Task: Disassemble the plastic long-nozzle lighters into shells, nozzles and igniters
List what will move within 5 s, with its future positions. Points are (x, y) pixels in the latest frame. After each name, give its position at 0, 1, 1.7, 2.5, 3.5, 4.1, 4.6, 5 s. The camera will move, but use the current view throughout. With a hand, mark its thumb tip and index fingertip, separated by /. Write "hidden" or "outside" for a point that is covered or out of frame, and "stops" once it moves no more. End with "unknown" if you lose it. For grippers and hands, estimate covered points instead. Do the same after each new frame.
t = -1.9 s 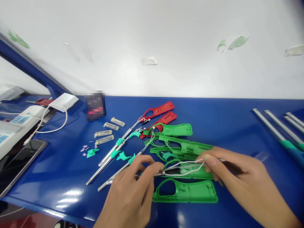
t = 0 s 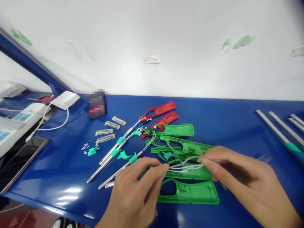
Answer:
metal lighter nozzle with teal collar and white wires: (152, 174) (153, 175) (153, 175) (153, 176) (159, 184) (157, 185) (157, 189) (155, 191)
left hand: (156, 172)/(168, 169) (161, 173)/(169, 177) (162, 171)/(172, 172) (160, 175)/(179, 170) (163, 184)/(175, 173) (163, 183)/(173, 176) (165, 180)/(175, 177) (168, 176)/(183, 176)
right hand: (201, 161)/(202, 168) (200, 160)/(198, 163) (199, 161)/(199, 166) (199, 161)/(198, 169) (195, 166)/(196, 177) (195, 168)/(195, 178) (194, 169)/(196, 182) (194, 169)/(200, 185)

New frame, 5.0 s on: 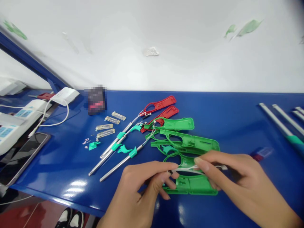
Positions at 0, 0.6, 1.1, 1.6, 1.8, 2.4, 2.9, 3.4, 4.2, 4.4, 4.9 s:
metal lighter nozzle with teal collar and white wires: (154, 182) (154, 187) (153, 183) (155, 184) (156, 185) (156, 187) (150, 181) (148, 171) stops
left hand: (167, 168)/(181, 168) (167, 180)/(178, 170) (165, 176)/(170, 173) (170, 177)/(177, 175) (170, 175)/(179, 173) (170, 179)/(174, 183) (163, 170)/(166, 177) (158, 167)/(170, 166) (160, 163)/(165, 167) (160, 162)/(165, 168) (161, 164)/(166, 171)
right hand: (193, 162)/(199, 177) (193, 161)/(196, 177) (193, 163)/(194, 178) (188, 172)/(185, 174) (188, 175)/(188, 179) (188, 170)/(185, 176) (188, 168)/(181, 160) (188, 161)/(185, 159) (198, 156)/(189, 153) (197, 156)/(190, 154) (196, 160)/(189, 158)

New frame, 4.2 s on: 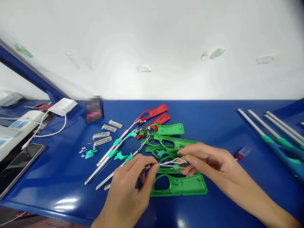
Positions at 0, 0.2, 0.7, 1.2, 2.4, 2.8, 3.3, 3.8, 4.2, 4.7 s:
metal lighter nozzle with teal collar and white wires: (142, 171) (142, 171) (142, 172) (142, 172) (133, 132) (132, 132) (128, 135) (131, 135) stops
left hand: (153, 165)/(158, 169) (154, 165)/(158, 169) (154, 167)/(159, 173) (154, 167)/(159, 172) (146, 126)/(142, 124) (142, 124)/(142, 123) (142, 122)/(136, 125) (153, 151)/(152, 152) (160, 157)/(157, 157) (161, 156)/(157, 157)
right hand: (186, 156)/(178, 155) (185, 157)/(179, 156) (184, 160)/(178, 159) (181, 163)/(179, 159) (189, 151)/(186, 158) (194, 145)/(188, 150) (207, 133)/(208, 133) (190, 150)/(191, 151) (188, 153)/(190, 154) (188, 155)/(189, 154)

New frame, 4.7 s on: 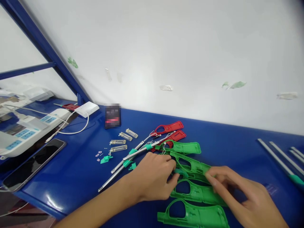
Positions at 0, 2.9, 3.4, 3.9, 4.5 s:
small teal plastic trigger piece: (180, 172) (119, 141) stops
left hand: (177, 175)/(172, 175) (134, 176)/(142, 175) (148, 203)/(159, 203) (185, 222)/(175, 181) (193, 227)/(190, 210)

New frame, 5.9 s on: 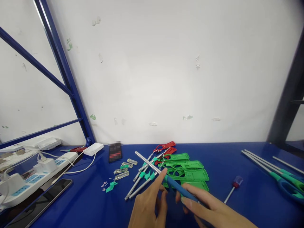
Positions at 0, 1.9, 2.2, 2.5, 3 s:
blue long-nozzle lighter: (173, 184) (176, 175) (175, 178) stops
left hand: (162, 193)/(165, 171) outside/(166, 175) outside/(172, 179) outside/(176, 182) outside/(173, 179)

